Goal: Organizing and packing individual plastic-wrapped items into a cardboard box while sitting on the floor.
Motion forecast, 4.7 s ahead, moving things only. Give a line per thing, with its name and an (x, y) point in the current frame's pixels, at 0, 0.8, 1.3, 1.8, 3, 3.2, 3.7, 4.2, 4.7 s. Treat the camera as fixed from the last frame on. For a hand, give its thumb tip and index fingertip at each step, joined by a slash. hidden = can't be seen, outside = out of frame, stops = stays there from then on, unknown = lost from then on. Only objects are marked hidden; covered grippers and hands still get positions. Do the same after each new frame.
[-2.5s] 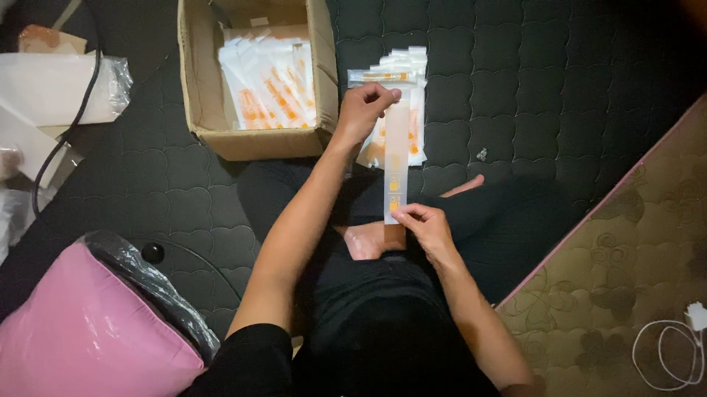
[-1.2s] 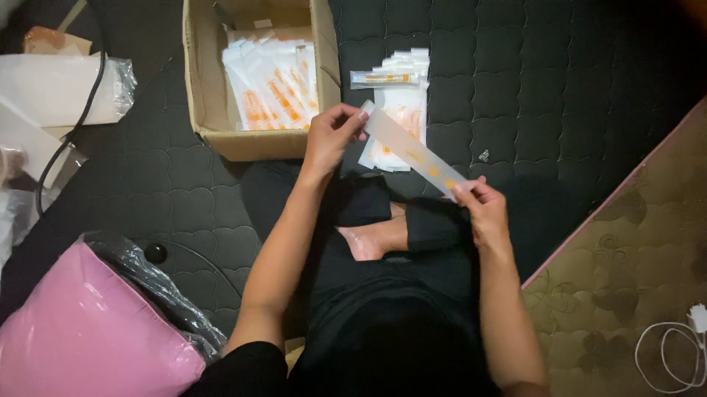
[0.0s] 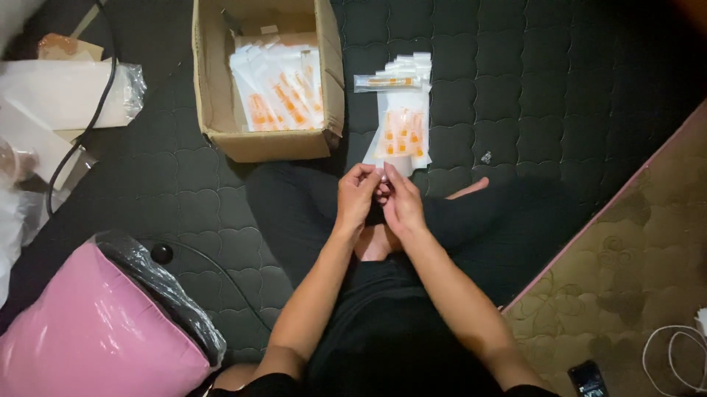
frosted plastic sleeve with orange print: (395, 167) (411, 167) (410, 166) (413, 166) (410, 165) stops
left hand: (380, 172)/(382, 172) (353, 171)/(354, 174) (352, 172)/(353, 175) (355, 175)/(356, 178) (410, 136)/(411, 140) (409, 116)/(407, 121) (408, 103)/(406, 107) stops
right hand: (389, 164)/(383, 173) (461, 155)/(452, 152) (458, 155)/(451, 151) (460, 152)/(452, 149) (401, 150)/(409, 163) (400, 158)/(403, 165) (399, 213)/(398, 213) (404, 214)/(400, 210) (406, 217)/(405, 215)

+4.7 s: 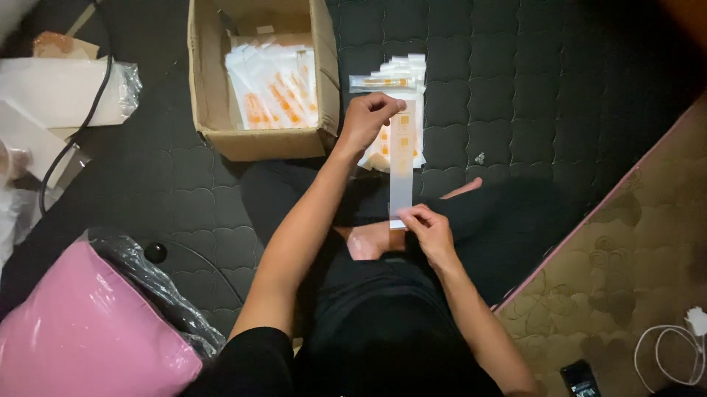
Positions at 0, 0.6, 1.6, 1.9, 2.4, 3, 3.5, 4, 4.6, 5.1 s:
frosted plastic sleeve with orange print: (401, 164) (418, 188) (402, 150) (400, 150) (401, 155) (405, 156) (411, 147) (408, 145) hidden hidden
left hand: (403, 106)/(402, 109) (409, 206)/(411, 202) (403, 98)/(400, 106) (401, 99)/(399, 108) (403, 101)/(398, 116) (413, 110)/(407, 123) (384, 101)/(383, 85) (365, 96)/(365, 89) (377, 93)/(373, 80) (371, 79)/(373, 78)
right hand: (401, 218)/(400, 215) (423, 171)/(424, 175) (414, 178)/(395, 178) (411, 201)/(397, 201) (413, 203)/(398, 204) (406, 161)/(411, 152) (411, 151)/(412, 137) (415, 147)/(411, 134) (397, 110)/(396, 96) (433, 105)/(435, 93)

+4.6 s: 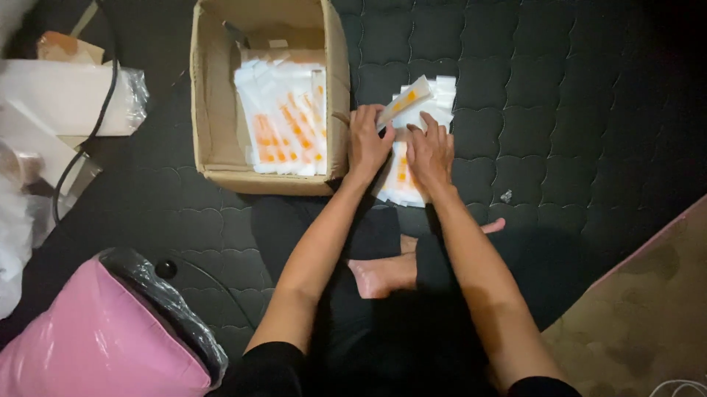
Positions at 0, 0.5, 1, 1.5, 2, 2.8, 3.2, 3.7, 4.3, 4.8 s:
plastic-wrapped slim item with orange print: (398, 106) (392, 105) (346, 77) (306, 54) (337, 76) (316, 118) stops
frosted plastic sleeve with orange print: hidden hidden hidden hidden hidden (356, 197) (394, 222) (402, 215) (402, 215) (433, 222)
left hand: (389, 125)/(385, 111) (384, 107)/(386, 106) (382, 130)/(385, 118) (307, 94)/(306, 91) (320, 75)/(298, 53) (330, 191)/(330, 187) (355, 213)/(357, 208) (359, 209)/(359, 206) (359, 210)/(360, 207) (404, 260)/(406, 246)
right hand: (410, 141)/(410, 126) (449, 140)/(453, 129) (418, 134)/(427, 125) (313, 56)/(316, 45) (341, 82)/(340, 86) (354, 202)/(355, 199) (427, 230)/(429, 221) (463, 223)/(463, 215) (464, 218)/(464, 211) (455, 185)/(457, 183)

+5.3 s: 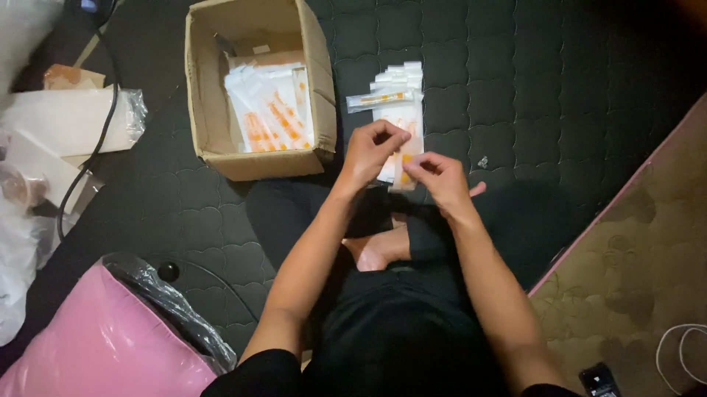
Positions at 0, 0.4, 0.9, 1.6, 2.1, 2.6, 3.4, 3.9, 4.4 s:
frosted plastic sleeve with orange print: (409, 163) (397, 174) (398, 166) (401, 167) (428, 162) (424, 167) (414, 167) (415, 166) (421, 169)
left hand: (406, 138)/(405, 137) (393, 107)/(393, 109) (394, 102)/(395, 107) (392, 104)/(394, 107) (365, 144)/(366, 138) (388, 171)/(387, 169) (355, 169)/(354, 168) (355, 174)/(354, 173) (406, 227)/(398, 215)
right hand: (408, 169)/(410, 164) (395, 196)/(396, 191) (404, 220)/(400, 217) (410, 218)/(407, 215) (474, 176)/(476, 174) (396, 164)/(396, 174) (450, 164)/(450, 167) (452, 160)/(452, 163) (428, 135)/(428, 139)

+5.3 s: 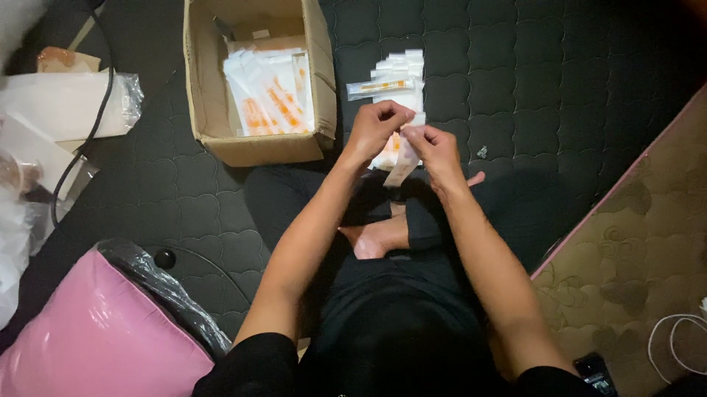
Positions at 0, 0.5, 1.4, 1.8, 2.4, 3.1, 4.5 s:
frosted plastic sleeve with orange print: (408, 156) (400, 141) (401, 135) (400, 137) (404, 158) (410, 163) (397, 153)
left hand: (411, 115)/(413, 114) (392, 76)/(397, 79) (397, 76)/(402, 78) (398, 77)/(402, 79) (395, 118)/(394, 120) (388, 134)/(396, 124) (399, 89)/(398, 91)
right hand: (406, 130)/(406, 134) (401, 177)/(399, 181) (404, 202)/(397, 200) (403, 205)/(399, 200) (405, 196)/(407, 194) (421, 136)/(408, 136) (407, 202)/(397, 199)

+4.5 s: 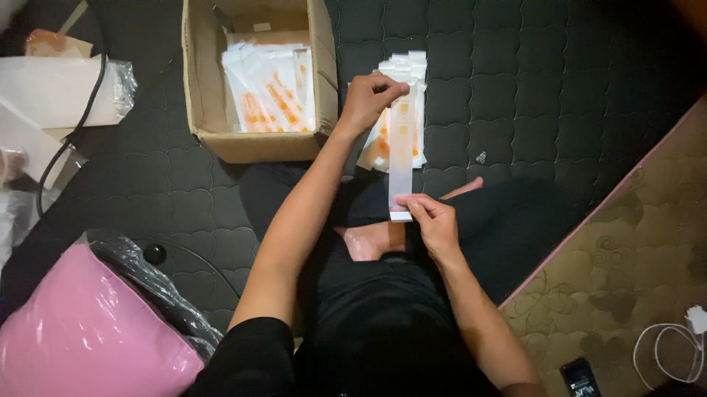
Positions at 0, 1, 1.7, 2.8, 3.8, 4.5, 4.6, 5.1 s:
frosted plastic sleeve with orange print: (401, 153) (412, 151) (423, 173) (415, 158) (435, 161) (406, 167) (407, 162) (401, 139)
left hand: (406, 89)/(404, 91) (395, 94)/(393, 94) (388, 169)/(389, 170) (356, 156)/(354, 157) (389, 205)/(389, 203) (404, 126)/(402, 128) (404, 112)/(400, 118) (392, 78)/(395, 84)
right hand: (409, 203)/(399, 200) (421, 198)/(425, 195) (400, 165)/(401, 168) (451, 151)/(447, 155) (464, 125)/(458, 125) (403, 145)/(401, 152) (402, 148)/(400, 152) (403, 190)/(398, 192)

